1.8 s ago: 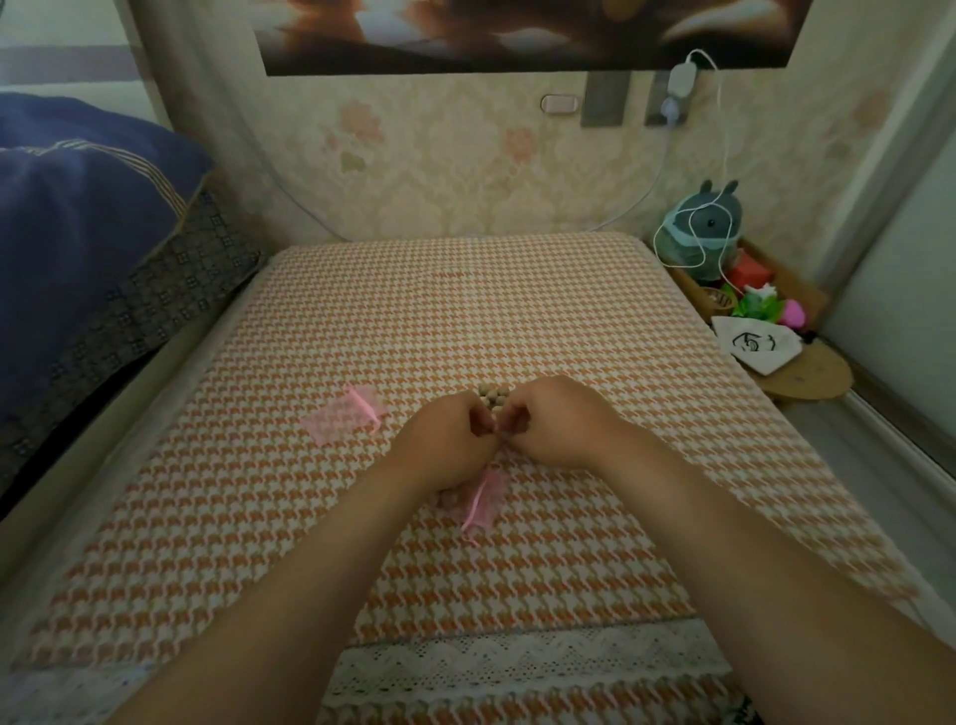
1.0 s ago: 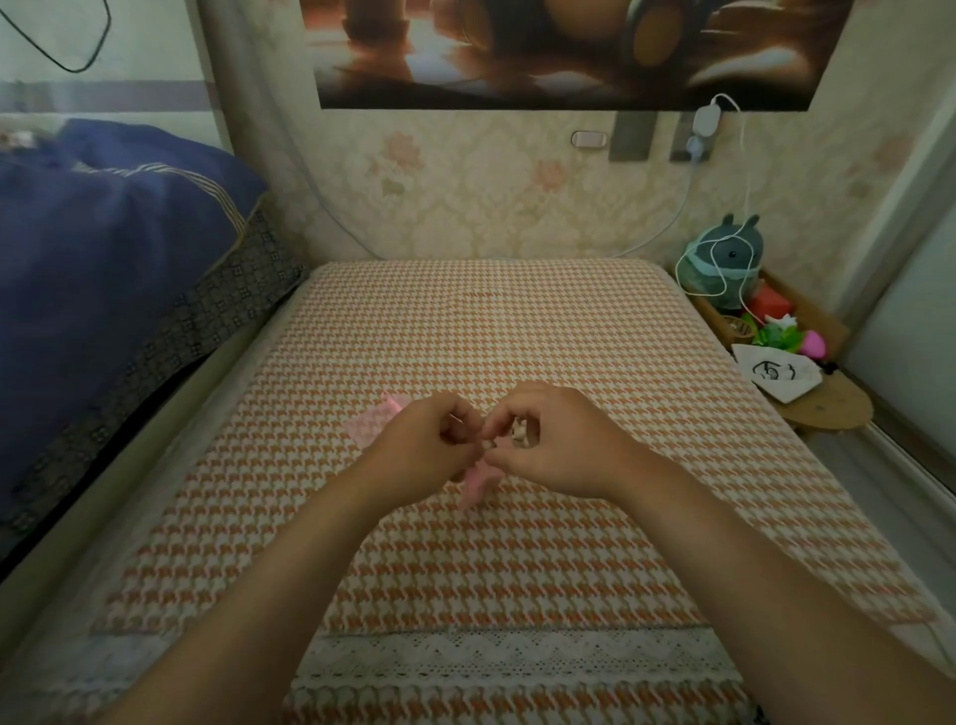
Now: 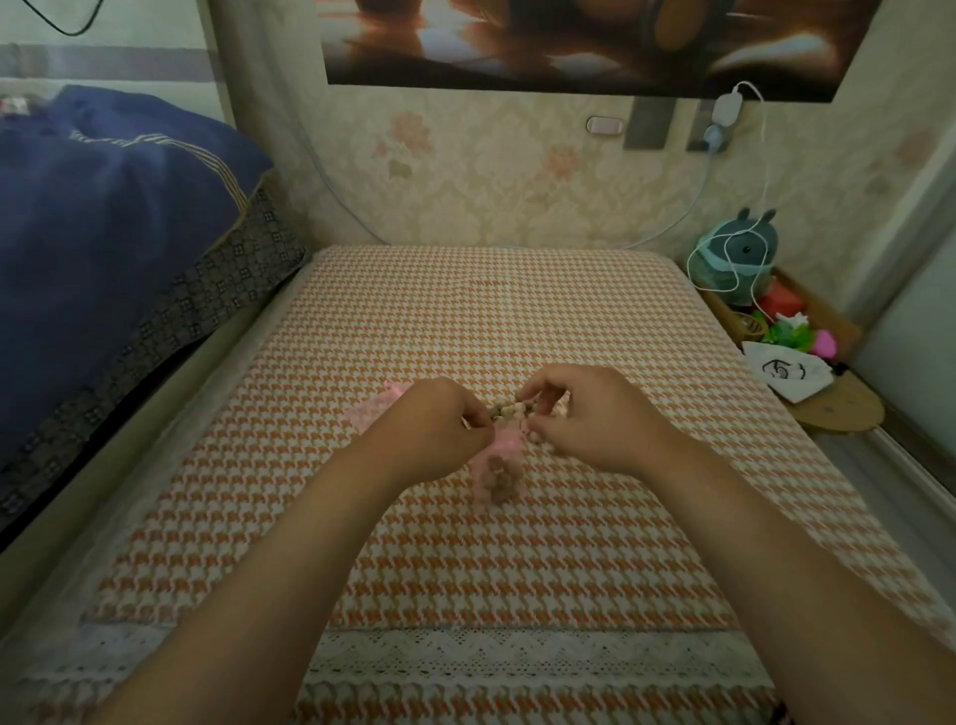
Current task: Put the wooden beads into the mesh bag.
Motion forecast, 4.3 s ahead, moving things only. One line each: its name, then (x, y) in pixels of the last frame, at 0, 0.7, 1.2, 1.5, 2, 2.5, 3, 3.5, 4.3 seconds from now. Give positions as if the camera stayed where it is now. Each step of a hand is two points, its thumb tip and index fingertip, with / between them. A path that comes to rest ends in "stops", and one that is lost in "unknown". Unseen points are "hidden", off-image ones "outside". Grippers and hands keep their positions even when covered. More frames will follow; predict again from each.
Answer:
pink mesh drawstring bag: (499, 466) (487, 454) (482, 454) (464, 442) (458, 440) (458, 446) (455, 451) (480, 444) (473, 447)
left hand: (491, 427)/(492, 439) (475, 422)/(492, 411) (468, 419)/(484, 401) (451, 419)/(465, 395) (455, 412)/(462, 389) (450, 411)/(464, 400) (451, 411)/(462, 403) (468, 410)/(495, 399) (453, 421)/(469, 415)
right hand: (528, 415)/(522, 405) (533, 403)/(530, 396) (494, 416)/(478, 416) (478, 425)/(467, 417) (465, 426)/(452, 414) (461, 374)/(456, 362) (455, 419)/(451, 415) (499, 421)/(481, 413) (511, 433)/(482, 434)

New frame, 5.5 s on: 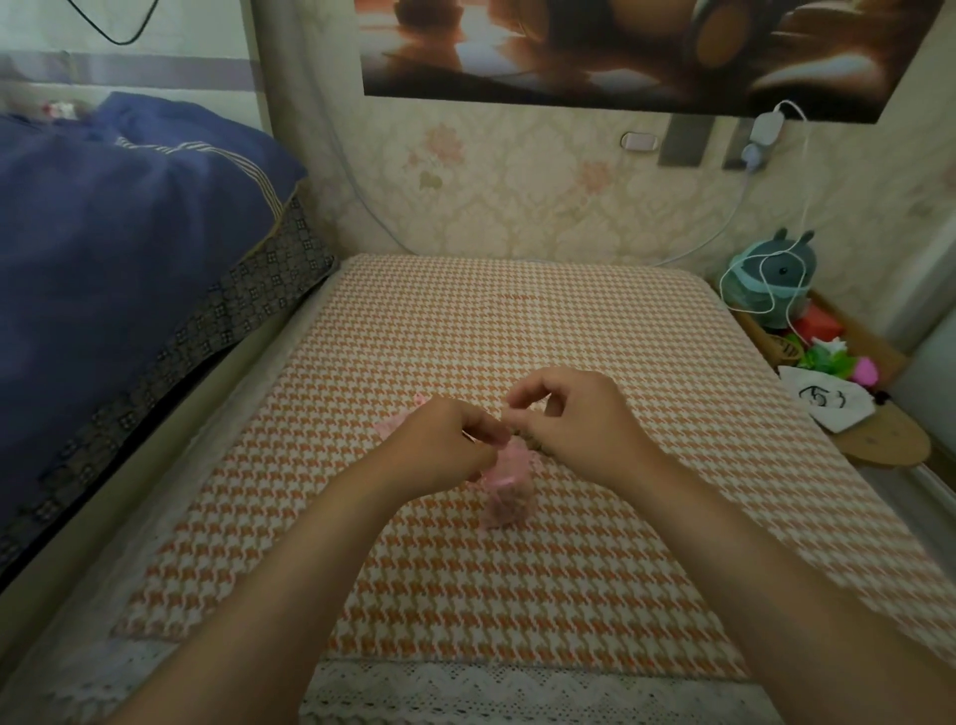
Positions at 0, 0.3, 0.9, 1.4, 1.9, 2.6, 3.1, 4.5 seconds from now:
pink mesh drawstring bag: (508, 484) (495, 492) (506, 498) (531, 504) (540, 517) (540, 517) (541, 501) (540, 505)
left hand: (482, 454)/(505, 439) (486, 457)/(503, 444) (497, 447)/(514, 439) (529, 454)/(543, 453) (548, 456)/(555, 450) (581, 460)/(571, 472) (536, 458)/(541, 467) (537, 457)/(546, 447)
right hand: (503, 413)/(506, 401) (487, 450)/(488, 447) (534, 489)/(514, 479) (574, 484)/(561, 490) (559, 453)/(566, 462) (577, 480)/(578, 477) (557, 454)/(560, 453) (570, 494)/(555, 490)

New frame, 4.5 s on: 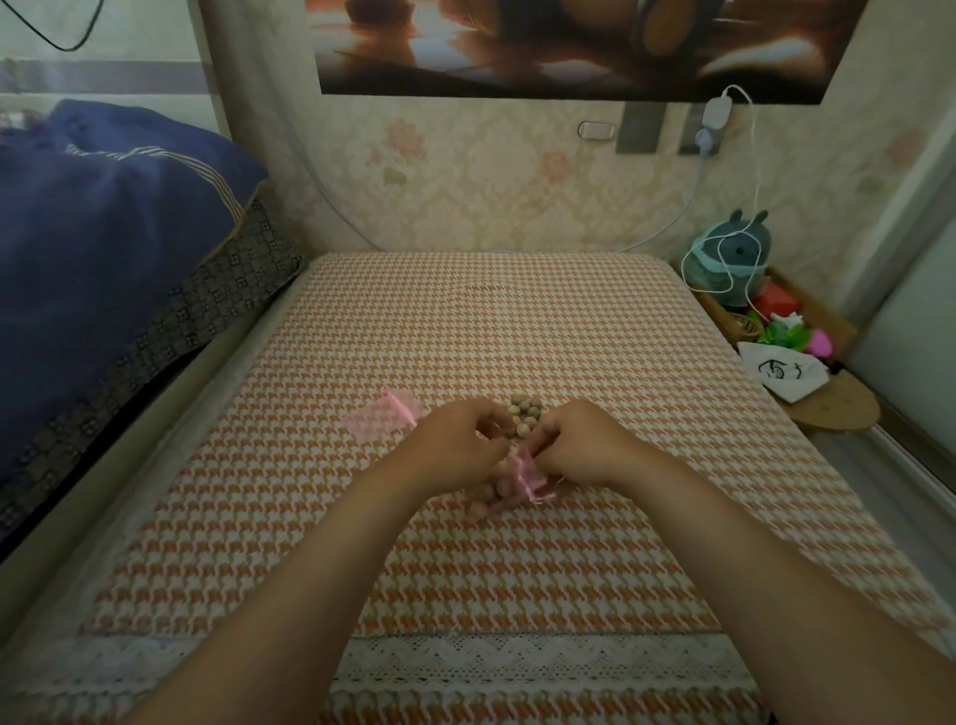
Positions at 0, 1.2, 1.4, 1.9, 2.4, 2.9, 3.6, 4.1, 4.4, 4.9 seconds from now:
pink mesh drawstring bag: (509, 484) (515, 490) (515, 490) (503, 480) (491, 469) (484, 476) (479, 469) (514, 485) stops
round wooden bead: hidden hidden hidden (548, 429) (500, 419) hidden hidden hidden hidden hidden
left hand: (503, 438)/(513, 428) (538, 407)/(534, 406) (543, 405)/(544, 418) (545, 469)/(538, 462) (472, 442)/(493, 446) (477, 444)/(491, 433) (469, 432)/(490, 423) (508, 439)/(525, 445) (506, 418)/(518, 415) (510, 422)/(517, 415)
right hand: (538, 472)/(522, 468) (535, 418)/(534, 409) (538, 424)/(542, 413) (543, 431)/(546, 427) (500, 419)/(499, 409) (473, 435)/(484, 446) (493, 443)/(491, 460) (522, 465)/(519, 476) (555, 432)/(548, 446) (517, 423)/(519, 423)

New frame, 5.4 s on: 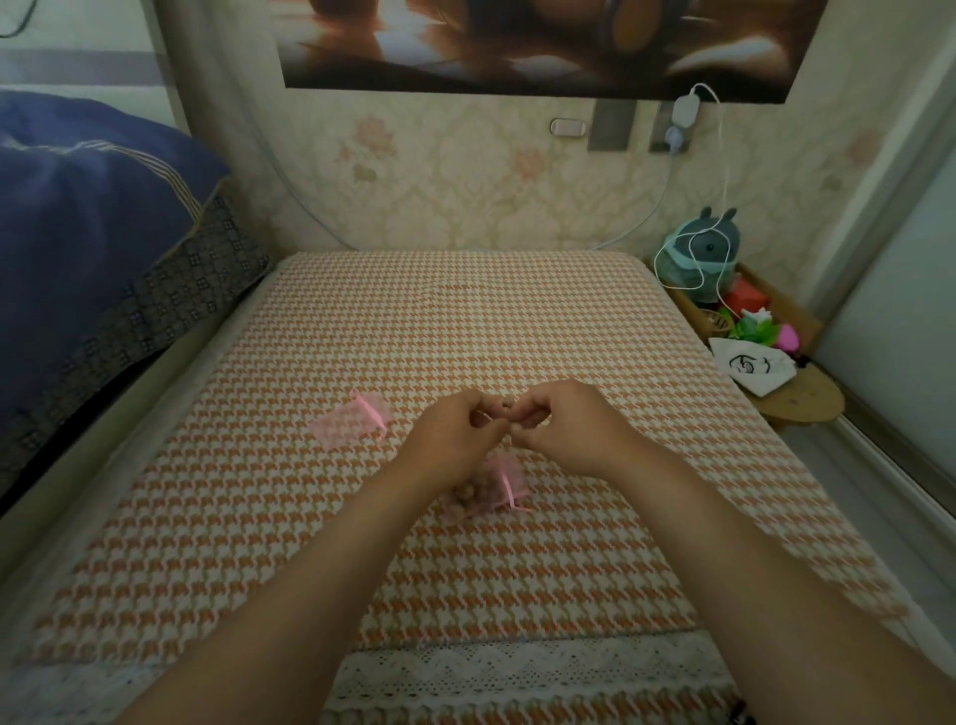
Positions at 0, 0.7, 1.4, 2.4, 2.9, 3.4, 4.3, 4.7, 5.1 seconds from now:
pink mesh drawstring bag: (487, 487) (462, 491) (435, 494) (431, 487) (445, 468) (444, 467) (446, 463) (458, 453) (482, 442)
round wooden bead: (515, 429) (508, 430) (427, 448) hidden hidden hidden hidden hidden hidden
left hand: (507, 418)/(508, 420) (515, 461)/(483, 479) (425, 465)/(433, 450) (433, 452)/(429, 445) (440, 425)/(432, 448) (421, 438)/(448, 427) (433, 425)/(455, 426) (438, 414)/(468, 418) (468, 406)/(495, 405)
right hand: (505, 430)/(506, 419) (501, 428)/(501, 422) (421, 448)/(422, 441) (426, 461)/(429, 465) (522, 411)/(503, 411) (507, 424)/(506, 424) (537, 402)/(522, 401) (557, 419)/(539, 402) (549, 409)/(534, 400)

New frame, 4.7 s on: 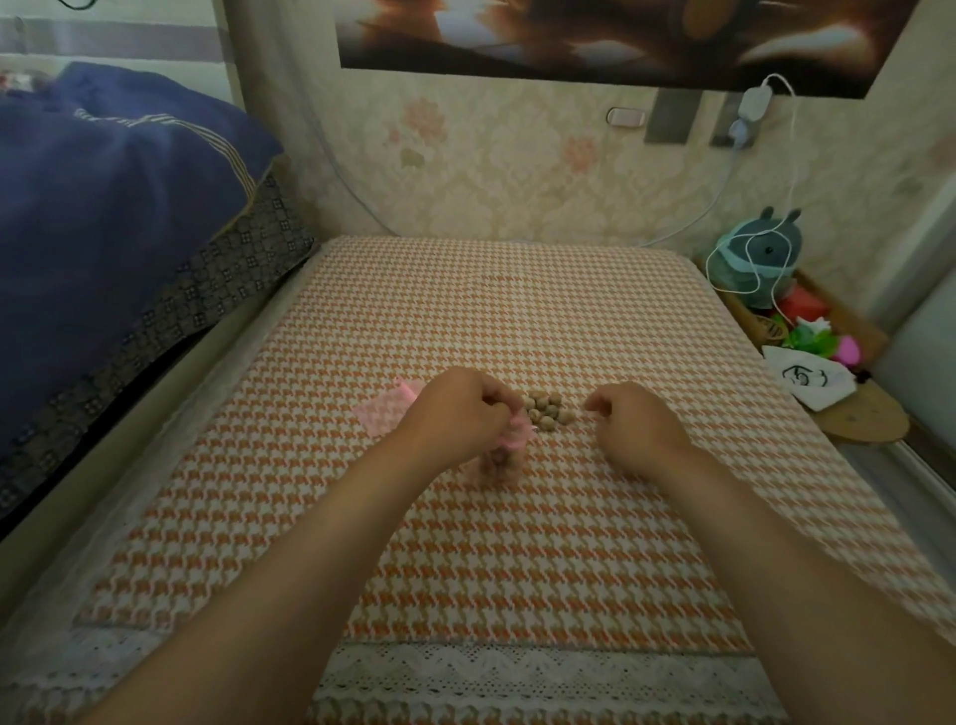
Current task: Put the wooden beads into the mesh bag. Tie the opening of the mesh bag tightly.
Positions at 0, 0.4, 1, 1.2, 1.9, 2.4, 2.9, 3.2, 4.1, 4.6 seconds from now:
pink mesh drawstring bag: (505, 448) (532, 439) (524, 448) (533, 444) (564, 508) (584, 523) (558, 481) (556, 467) (549, 445) (522, 458)
left hand: (491, 408)/(520, 414) (521, 402)/(549, 402) (528, 415)/(548, 406) (517, 411)/(531, 392) (583, 605)/(553, 515) (589, 545)/(574, 505) (542, 506)/(535, 491) (556, 504)/(550, 428) (548, 439)/(559, 441) (511, 429)/(536, 458)
right hand: (606, 420)/(587, 401) (597, 410)/(581, 399) (528, 410)/(527, 408) (569, 404)/(534, 373) (579, 600)/(573, 484) (616, 578)/(597, 549) (570, 488)/(572, 489) (565, 492)/(575, 451) (545, 411)/(545, 414) (529, 445)/(517, 413)

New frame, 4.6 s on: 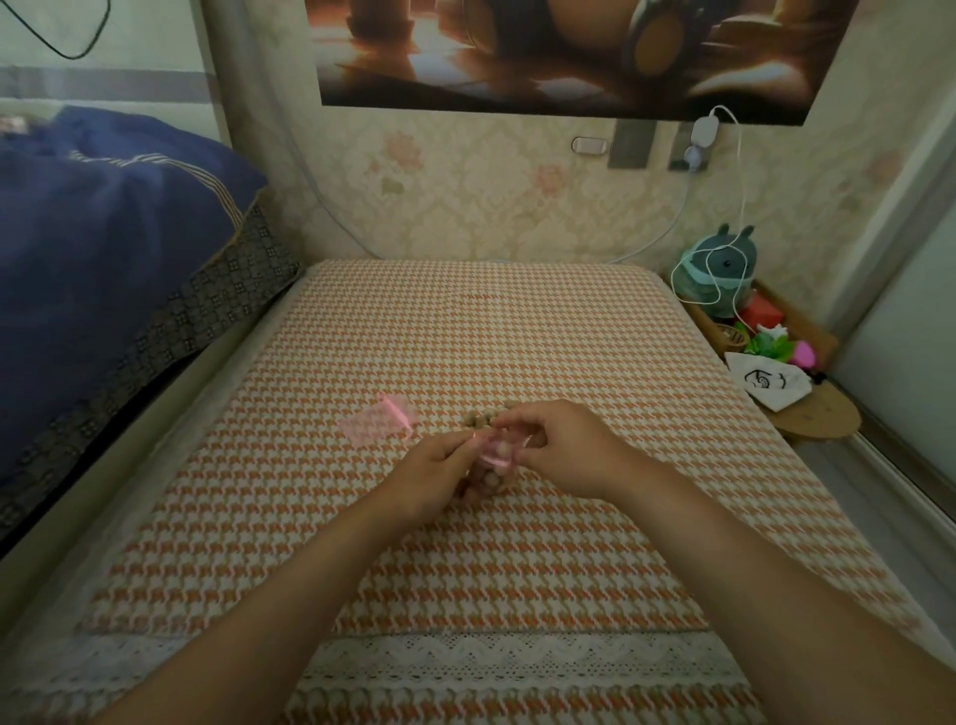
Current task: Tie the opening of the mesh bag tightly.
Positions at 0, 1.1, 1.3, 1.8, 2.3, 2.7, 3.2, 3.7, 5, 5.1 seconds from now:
pink mesh drawstring bag: (494, 460) (461, 455) (462, 455) (462, 460) (469, 447) (443, 430) (356, 426) (293, 476) (304, 451) (304, 451)
pink mesh drawstring bag: (375, 422) (375, 422) (375, 422) (375, 422) (375, 422) (375, 422) (375, 422) (375, 422) (431, 438) (454, 437)
left hand: (483, 434)/(507, 461) (443, 420)/(453, 426) (443, 417)/(453, 422) (409, 419)/(412, 439) (396, 419)/(411, 436) (392, 416)/(388, 414) (323, 398)/(331, 409) (260, 414)/(281, 433) (442, 407)/(450, 407) (461, 412)/(463, 427)
right hand: (500, 448)/(489, 420) (497, 439)/(458, 439) (493, 440)/(459, 429) (525, 444)/(519, 450) (536, 430)/(543, 449) (513, 429)/(503, 435) (438, 407)/(415, 418) (378, 442)/(370, 443) (447, 422)/(449, 425) (461, 432)/(464, 435)

